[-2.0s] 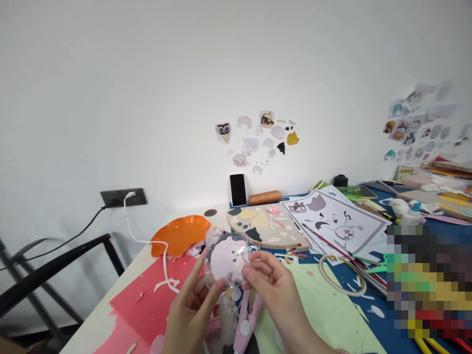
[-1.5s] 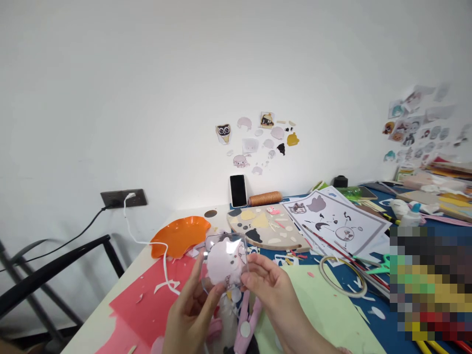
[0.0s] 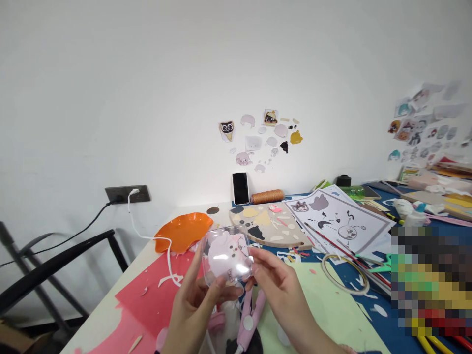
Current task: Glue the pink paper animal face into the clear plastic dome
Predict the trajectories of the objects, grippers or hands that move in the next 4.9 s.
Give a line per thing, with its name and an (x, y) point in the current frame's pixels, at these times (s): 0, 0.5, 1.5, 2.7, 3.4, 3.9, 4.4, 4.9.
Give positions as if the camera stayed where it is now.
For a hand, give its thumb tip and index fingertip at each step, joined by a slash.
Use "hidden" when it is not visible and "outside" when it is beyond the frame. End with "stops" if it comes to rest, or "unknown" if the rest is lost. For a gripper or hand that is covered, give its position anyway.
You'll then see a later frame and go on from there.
clear plastic dome with pink paper animal face: (228, 256) (231, 262) (226, 259) (203, 242) (201, 245) (202, 244) (202, 250) (205, 256)
pink mini flat iron with white cord: (249, 315) (249, 315) (249, 315) (253, 294) (254, 255) (242, 231) (242, 252) (236, 260)
left hand: (225, 268)/(200, 245) (233, 280)/(202, 254) (232, 278)/(199, 252) (206, 262)/(213, 264) (204, 263)/(210, 263) (201, 263)/(206, 273) (199, 268)/(201, 280) (200, 275)/(200, 288)
right hand: (250, 263)/(246, 252) (247, 267)/(250, 270) (243, 274)/(248, 255) (236, 295)/(258, 306) (247, 262)/(251, 266) (244, 223)/(237, 235) (238, 243)/(240, 254) (235, 251)/(239, 268)

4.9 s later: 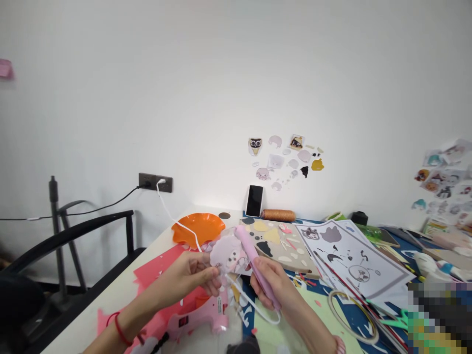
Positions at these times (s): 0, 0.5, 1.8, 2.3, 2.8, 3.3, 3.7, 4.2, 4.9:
left hand: (224, 269)/(219, 281) (225, 272)/(221, 284) (224, 259)/(223, 277) (225, 255)/(222, 275) (228, 257)/(225, 272) (224, 254)/(214, 234) (222, 253)/(218, 235) (222, 253)/(221, 238) (222, 261)/(222, 234)

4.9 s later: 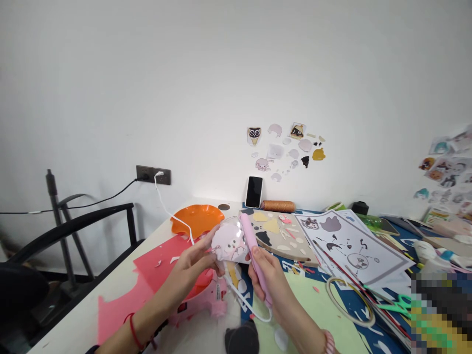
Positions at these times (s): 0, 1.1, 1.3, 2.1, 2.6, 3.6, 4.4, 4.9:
clear plastic dome with pink paper animal face: (230, 241) (226, 243) (224, 242) (220, 243) (220, 246) stops
pink mini flat iron with white cord: (255, 258) (253, 258) (251, 260) (249, 260) (248, 261) (248, 262) (251, 264) (250, 266)
left hand: (218, 250)/(219, 224) (209, 240)/(208, 229) (208, 240)/(199, 227) (218, 241)/(220, 240) (215, 241)/(214, 230) (218, 240)/(216, 231) (220, 244)/(219, 236) (219, 244)/(218, 236)
right hand: (253, 244)/(249, 262) (250, 245)/(245, 265) (250, 246)/(244, 266) (249, 246)/(242, 267) (246, 249)/(241, 271) (246, 248)/(241, 269) (248, 248)/(245, 273) (249, 248)/(241, 273)

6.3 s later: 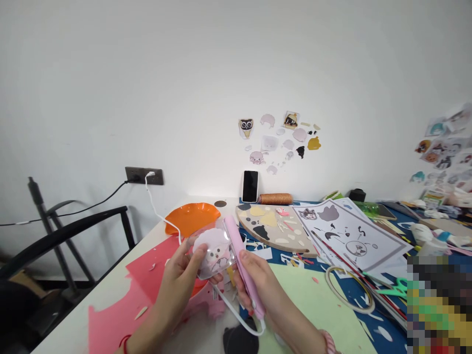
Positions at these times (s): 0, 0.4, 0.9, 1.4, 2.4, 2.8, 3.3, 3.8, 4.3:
clear plastic dome with pink paper animal face: (213, 251) (213, 253) (213, 252) (215, 254) (224, 245) stops
left hand: (211, 244)/(211, 233) (210, 245)/(210, 236) (213, 246)/(210, 241) (214, 246)/(214, 241) (249, 222)/(236, 237) (246, 218)/(238, 233) stops
right hand: (240, 248)/(235, 273) (241, 248)/(237, 272) (240, 245)/(237, 274) (239, 245)/(239, 273) (241, 242)/(240, 265) (241, 243)/(241, 266) (243, 242)/(241, 263) (243, 244)/(244, 264) (246, 246)/(246, 265)

